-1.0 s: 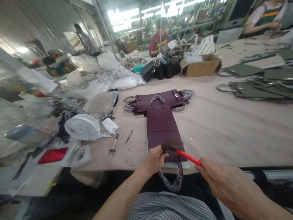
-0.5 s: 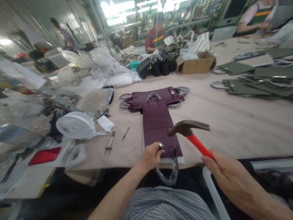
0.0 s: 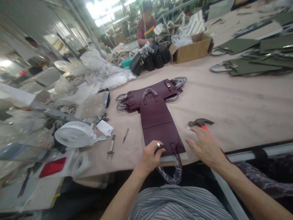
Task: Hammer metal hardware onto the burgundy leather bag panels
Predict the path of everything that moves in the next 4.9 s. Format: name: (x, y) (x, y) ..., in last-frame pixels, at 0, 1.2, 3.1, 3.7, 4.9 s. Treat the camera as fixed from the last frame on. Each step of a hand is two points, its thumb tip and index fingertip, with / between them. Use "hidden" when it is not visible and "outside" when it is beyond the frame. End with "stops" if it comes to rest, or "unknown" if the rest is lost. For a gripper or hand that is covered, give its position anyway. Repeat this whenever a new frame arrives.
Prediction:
claw hammer with red and black handle: (210, 136) (210, 139) hidden (206, 142) (206, 142)
flat dark steel punch: (159, 147) (157, 148) (166, 145) (164, 144) (129, 146)
thin round steel punch: (125, 136) (125, 136) (125, 136) (125, 136) (131, 128)
left hand: (162, 148)/(163, 146) (162, 148)/(162, 145) (166, 147)/(167, 146) (166, 146)/(167, 145) (133, 127)/(134, 130)
right hand: (187, 140)/(190, 130) (170, 146)/(170, 134) unknown

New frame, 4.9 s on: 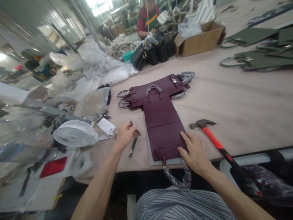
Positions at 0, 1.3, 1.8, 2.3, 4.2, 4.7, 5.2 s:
claw hammer with red and black handle: (218, 145) (221, 150) (211, 152) (219, 147) (210, 134) stops
thin round steel punch: (135, 128) (170, 145) (171, 147) (171, 145) hidden (118, 114) (118, 114)
left hand: (138, 127)/(138, 130) (170, 148)/(174, 149) stops
right hand: (180, 146)/(181, 133) (213, 149)/(218, 154) (226, 166)/(232, 172) (221, 157)/(229, 164) unknown

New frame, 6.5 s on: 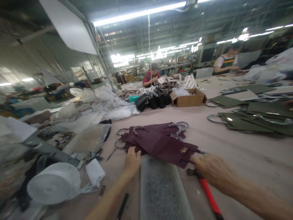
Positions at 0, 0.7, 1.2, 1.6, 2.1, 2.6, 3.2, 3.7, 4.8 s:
two-pronged steel punch: (101, 194) (101, 194) (101, 194) (101, 194) (101, 194) (97, 194) (126, 213) outside outside
burgundy leather bag panel with handles: (160, 145) (159, 178) (159, 183) stops
left hand: (138, 151)/(137, 148) (150, 200)/(147, 184) (147, 205)/(143, 186) (147, 206)/(144, 187) (143, 205)/(141, 188) (96, 207)/(91, 210) outside/(129, 217) outside outside
right hand: (199, 164)/(193, 165) outside outside outside/(194, 219) outside/(186, 201) outside/(163, 205) outside/(163, 205) stops

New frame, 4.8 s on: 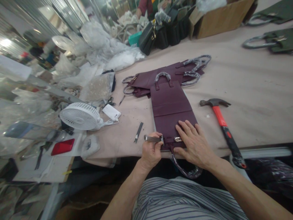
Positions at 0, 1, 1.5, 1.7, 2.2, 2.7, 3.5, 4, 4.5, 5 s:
claw hammer with red and black handle: (223, 125) (226, 121) (247, 140) (226, 143) (234, 133) (238, 131) stops
two-pronged steel punch: (153, 139) (159, 139) (166, 138) (168, 140) (167, 139) (168, 139) (177, 135) (182, 132) stops
left hand: (160, 141)/(161, 138) (165, 141)/(166, 138) (167, 142)/(170, 139) (167, 142)/(170, 139) (166, 141)/(170, 138) (167, 142)/(170, 141) (181, 138)/(182, 135) (188, 136)/(188, 134) stops
right hand: (175, 145)/(176, 126) (223, 130)/(226, 131) (239, 153)/(242, 157) (247, 174)/(256, 176) (242, 148)/(254, 157) (203, 139)/(202, 127) (203, 145)/(200, 135) (203, 145)/(204, 142) (205, 146)/(201, 145) (207, 148)/(198, 144)

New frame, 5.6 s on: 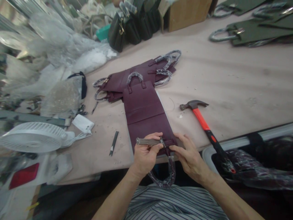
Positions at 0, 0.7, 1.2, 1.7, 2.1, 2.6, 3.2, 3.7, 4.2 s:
two-pronged steel punch: (149, 142) (159, 147) (160, 152) (162, 147) (161, 154) (164, 164) (164, 164) (162, 160) (161, 148)
left hand: (161, 143)/(160, 140) (166, 146)/(168, 143) (164, 148)/(169, 146) (167, 146)/(171, 145) (164, 148)/(168, 146) (165, 153)/(169, 148) (165, 152)/(169, 148) (164, 150)/(169, 147) (166, 145)/(170, 144)
right hand: (178, 151)/(169, 147) (182, 152)/(170, 147) (183, 153)/(171, 147) (181, 152)/(170, 147) (183, 144)/(177, 141) (172, 132)/(176, 134) (167, 135)/(172, 131) (167, 135)/(170, 131) (172, 126)/(175, 126)

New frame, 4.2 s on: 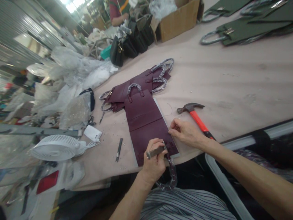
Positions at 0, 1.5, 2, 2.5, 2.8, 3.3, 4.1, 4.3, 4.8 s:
two-pronged steel punch: (156, 152) (167, 146) (166, 146) (129, 133) (107, 141) (104, 150) (104, 150) (107, 146) (107, 144)
left hand: (163, 148)/(166, 148) (168, 147)/(170, 148) (167, 147)/(170, 146) (138, 130)/(143, 132) (111, 144)/(111, 149) (151, 155)/(150, 154) (127, 155)/(132, 149) (113, 146)/(114, 145) (121, 150)/(120, 150)

